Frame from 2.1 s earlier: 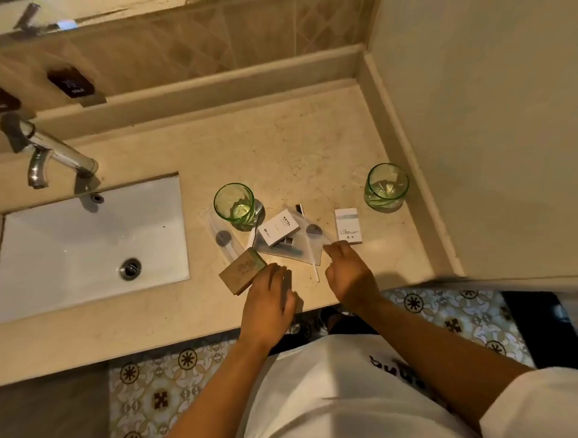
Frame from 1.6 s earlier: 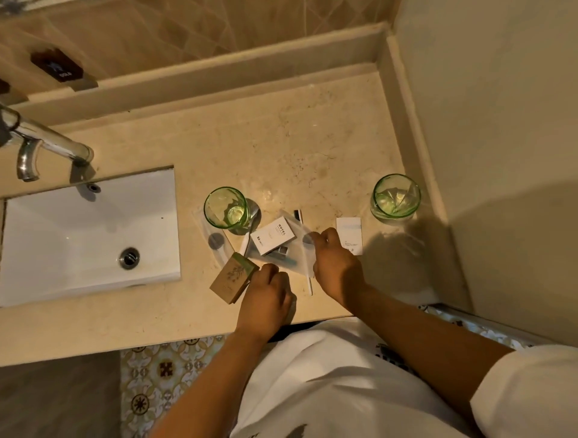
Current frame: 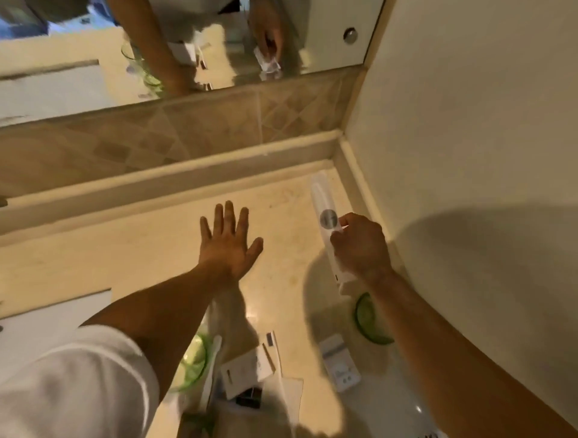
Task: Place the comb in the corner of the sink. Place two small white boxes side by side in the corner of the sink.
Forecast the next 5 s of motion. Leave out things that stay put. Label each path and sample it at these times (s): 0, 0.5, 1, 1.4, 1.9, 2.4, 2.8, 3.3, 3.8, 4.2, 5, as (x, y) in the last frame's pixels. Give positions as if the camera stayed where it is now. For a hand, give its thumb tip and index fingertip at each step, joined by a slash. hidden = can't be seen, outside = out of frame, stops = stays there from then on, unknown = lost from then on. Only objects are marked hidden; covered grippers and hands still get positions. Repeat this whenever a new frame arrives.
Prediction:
comb in translucent sleeve: (331, 228) (322, 202) (315, 206) (329, 196) (335, 191) (339, 202) stops
left hand: (259, 237)/(242, 207) (249, 239)/(240, 213) (249, 238)/(240, 212) (248, 238)/(239, 212) (248, 238)/(239, 212) (249, 238)/(239, 211) (248, 237)/(239, 213) (249, 236)/(237, 214) (219, 274)/(219, 237) (218, 272)/(218, 239) (217, 268)/(218, 238)
right hand: (342, 228)/(339, 227) (329, 210)/(332, 216) (308, 228)/(317, 207) (317, 219)/(331, 192) (317, 212)/(337, 192) (296, 233)/(303, 221) (256, 331)/(250, 323) (253, 353)/(251, 342) (221, 368)/(222, 331) (190, 389)/(185, 330) (259, 361)/(261, 350)

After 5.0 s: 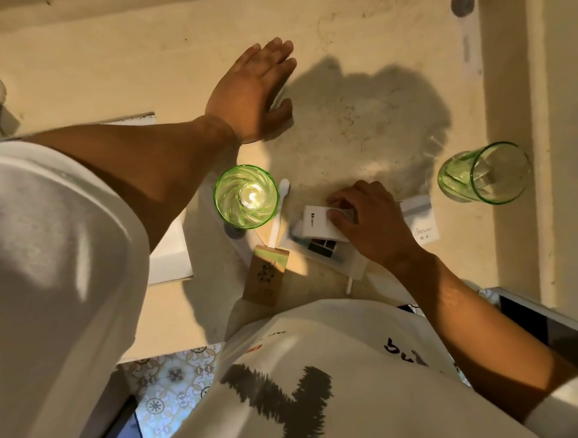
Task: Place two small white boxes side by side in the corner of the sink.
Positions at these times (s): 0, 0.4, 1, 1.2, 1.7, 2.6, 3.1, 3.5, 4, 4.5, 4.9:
comb in translucent sleeve: (237, 237) (237, 237) (237, 237) (237, 237) (237, 237) (237, 237) (256, 258) (274, 253) (375, 154) outside (424, 6)
small white HOTEL box: (323, 223) (325, 220) (365, 188) stops
translucent toiletry packet with black label: (323, 248) (323, 248) (304, 241) (310, 233) (339, 223) (335, 229) stops
left hand: (286, 100)/(287, 58) (285, 101)/(287, 58) (285, 101)/(288, 59) (286, 102)/(289, 60) (223, 124)/(226, 93) (202, 214)/(191, 186) (205, 216)/(194, 187) (171, 177)/(178, 167) (274, 40)/(257, 19) (306, 48)/(291, 12) (303, 51)/(289, 16)
right hand: (333, 211)/(333, 202) (319, 232)/(331, 195) (303, 256)/(309, 218) (314, 239)/(317, 210) (331, 233)/(339, 196) (270, 273)/(272, 247) (264, 257)/(272, 248) (293, 243)/(289, 239) (394, 157)/(394, 146) (457, 15)/outside (427, 25)/outside

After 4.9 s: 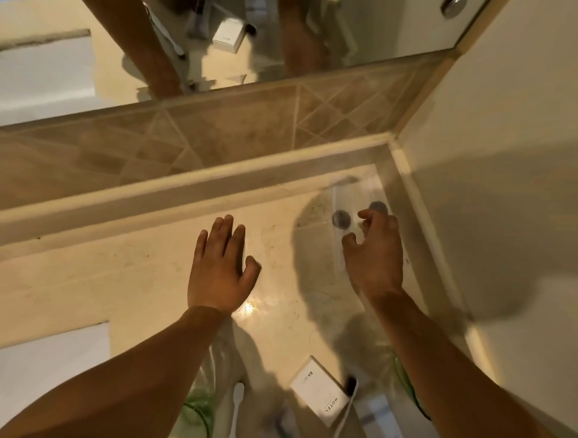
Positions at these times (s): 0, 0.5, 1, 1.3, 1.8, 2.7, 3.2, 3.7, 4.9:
small white HOTEL box: (320, 390) (320, 390) (320, 390) (320, 390) (320, 390) (311, 244) (301, 190) (298, 190) (305, 196)
small white box with grey stripe: (377, 417) (377, 417) (377, 417) (377, 417) (377, 417) hidden hidden hidden (349, 398)
right hand: (350, 234)/(360, 215) (336, 227)/(338, 213) (350, 230)/(345, 212) (353, 229)/(349, 210) (305, 275)/(300, 262) (295, 239)/(312, 231) (287, 188)/(303, 181) (281, 193)/(303, 193) (326, 398)/(346, 379)

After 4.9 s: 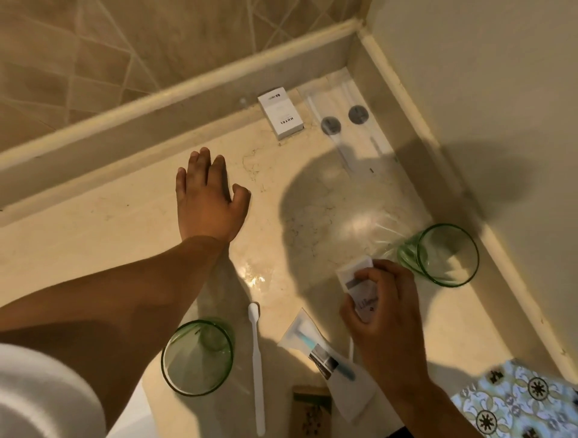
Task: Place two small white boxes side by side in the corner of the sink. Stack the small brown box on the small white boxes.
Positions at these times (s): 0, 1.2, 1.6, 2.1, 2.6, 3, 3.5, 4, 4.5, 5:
small white box with grey stripe: (360, 287) (265, 157) (261, 137) (255, 123) stops
small brown box: (311, 413) (311, 413) (311, 413) (311, 413) (311, 413) (311, 413) (311, 413) (311, 413) (311, 413) (303, 426)
right hand: (338, 294)/(354, 270) (257, 173)/(270, 158) (251, 157)/(260, 137) (250, 145)/(256, 124) (282, 148)/(272, 119) (277, 141)/(270, 116) (263, 133)/(270, 116) (301, 214)/(295, 202) (345, 304)/(343, 295) outside/(293, 400)

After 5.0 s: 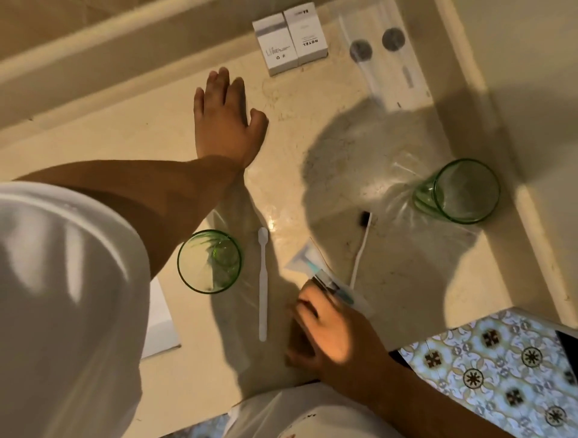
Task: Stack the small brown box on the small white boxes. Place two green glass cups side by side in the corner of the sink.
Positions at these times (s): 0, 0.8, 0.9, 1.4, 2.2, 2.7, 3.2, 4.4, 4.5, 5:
small brown box: (301, 339) (294, 106) (288, 67) (277, 20) (287, 20) stops
green glass cup: (210, 261) (210, 261) (210, 261) (210, 261) (210, 261) (210, 261) (220, 251) (207, 58) (207, 50) (203, 42)
left hand: (253, 111)/(234, 80) (252, 110)/(235, 80) (253, 110)/(235, 80) (253, 110)/(236, 82) (257, 109)/(237, 86) (140, 243)/(151, 231) (208, 291)/(188, 259) (207, 116)/(182, 71) (208, 110)/(184, 66) (207, 118)/(182, 60)
right hand: (294, 358)/(293, 314) (269, 109)/(307, 84) (267, 76)/(303, 58) (259, 22)/(293, 8) (282, 119)/(294, 98) (263, 270)/(251, 223) (229, 281)/(231, 233) (224, 83)/(223, 45) (224, 76)/(222, 36) (222, 69)/(222, 25)

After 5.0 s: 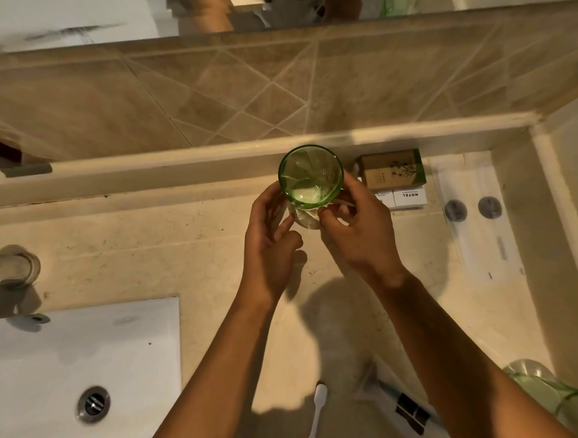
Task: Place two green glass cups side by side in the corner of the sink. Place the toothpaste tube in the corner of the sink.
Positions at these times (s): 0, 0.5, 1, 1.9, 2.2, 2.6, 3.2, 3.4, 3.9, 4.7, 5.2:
green glass cup: (545, 390) (545, 390) (545, 390) (547, 367) (411, 289) (256, 249) (233, 199) (235, 190) (234, 188) (229, 190) (229, 190)
left hand: (291, 248)/(283, 188) (307, 272)/(306, 243) (524, 435)/(534, 381) (516, 391)/(526, 329) (375, 327)/(368, 267) (241, 294)/(215, 257) (223, 235)/(201, 196) (224, 226)/(201, 186) (220, 222)/(200, 184) (234, 288)/(234, 260) (237, 287)/(234, 260)
right hand: (322, 207)/(332, 166) (371, 282)/(366, 256) outside (546, 416)/outside (404, 336)/(432, 288) (265, 293)/(266, 252) (240, 238)/(237, 203) (243, 230)/(243, 196) (241, 228)/(247, 190) (308, 393)/(312, 411) outside

